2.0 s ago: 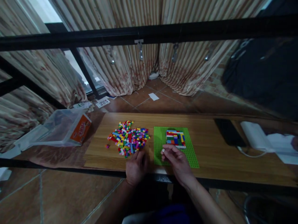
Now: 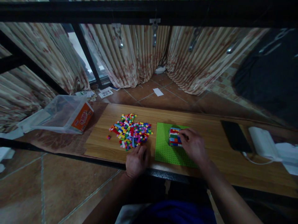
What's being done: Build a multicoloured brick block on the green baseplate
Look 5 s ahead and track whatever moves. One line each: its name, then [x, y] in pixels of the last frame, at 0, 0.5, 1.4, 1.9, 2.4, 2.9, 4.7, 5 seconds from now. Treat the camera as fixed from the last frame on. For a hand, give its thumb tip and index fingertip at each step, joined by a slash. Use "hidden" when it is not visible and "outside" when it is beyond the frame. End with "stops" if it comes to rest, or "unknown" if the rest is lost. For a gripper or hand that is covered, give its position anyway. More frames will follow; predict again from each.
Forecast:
small white brick: [179, 134] [181, 136] [185, 138] [190, 145] [188, 141] [184, 136] hidden hidden
left hand: [147, 151]/[147, 152] [146, 151]/[147, 152] [146, 151]/[146, 152] [146, 150]/[146, 151] [146, 150]/[146, 151] [146, 150]/[146, 151] [148, 156]/[148, 158] [150, 166]/[151, 165]
right hand: [180, 135]/[177, 135] [177, 137]/[174, 135] [185, 142]/[184, 139] [192, 148]/[189, 145] [189, 143]/[186, 141] [185, 138]/[183, 137] [184, 139]/[184, 133] [143, 146]/[139, 145]

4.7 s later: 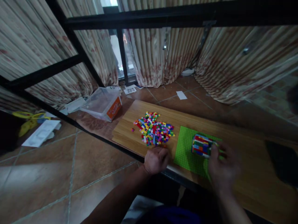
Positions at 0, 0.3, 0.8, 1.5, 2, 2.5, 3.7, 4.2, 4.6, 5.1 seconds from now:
small white brick: hidden hidden hidden [199, 149] [212, 148] [212, 148] hidden hidden hidden hidden
small orange-yellow brick: hidden hidden hidden [166, 144] [166, 144] [166, 144] [166, 144] [164, 145] [182, 146] [208, 147]
left hand: [168, 155]/[167, 157] [169, 165]/[169, 165] [169, 163]/[170, 162] [170, 158]/[168, 160] [170, 157]/[168, 159] [170, 157]/[168, 159] [170, 158]/[168, 160] [167, 161]/[167, 163] [167, 160]/[167, 161] [167, 159]/[167, 161]
right hand: [213, 147]/[214, 141] [165, 145]/[161, 143] [159, 143]/[156, 144] [201, 151]/[199, 149] [214, 150]/[210, 149] [212, 149]/[213, 148] [212, 155]/[211, 153] [166, 147]/[162, 146] [168, 146]/[165, 147] [210, 149]/[208, 148]

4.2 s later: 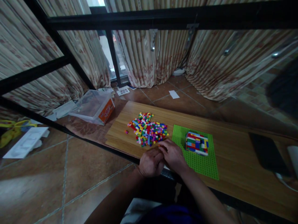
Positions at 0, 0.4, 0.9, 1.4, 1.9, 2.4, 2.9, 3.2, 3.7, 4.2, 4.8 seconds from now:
small orange-yellow brick: [158, 145] [176, 144] [200, 144] [202, 142] hidden hidden hidden hidden hidden hidden hidden
small yellow brick: [168, 134] [168, 134] [168, 134] [168, 134] [168, 134] [168, 134] [168, 134] [168, 134] [176, 144] [201, 144] [201, 144]
right hand: [160, 147]/[157, 146] [163, 146]/[160, 147] [201, 146]/[200, 145] [202, 143]/[202, 142] [200, 142]/[202, 139] [211, 146]/[212, 144] [175, 142]/[171, 138] [169, 135]/[166, 133] [180, 146]/[176, 145] [203, 146]/[201, 146] [201, 145]/[203, 144]

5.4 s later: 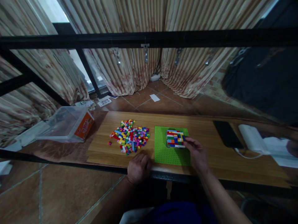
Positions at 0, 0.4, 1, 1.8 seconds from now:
left hand: [149, 161]/[149, 164] [148, 161]/[149, 163] [149, 162]/[149, 164] [126, 163]/[128, 160]
right hand: [185, 143]/[187, 140] [187, 125]/[185, 125] [167, 122]/[168, 118] [169, 124]/[167, 124]

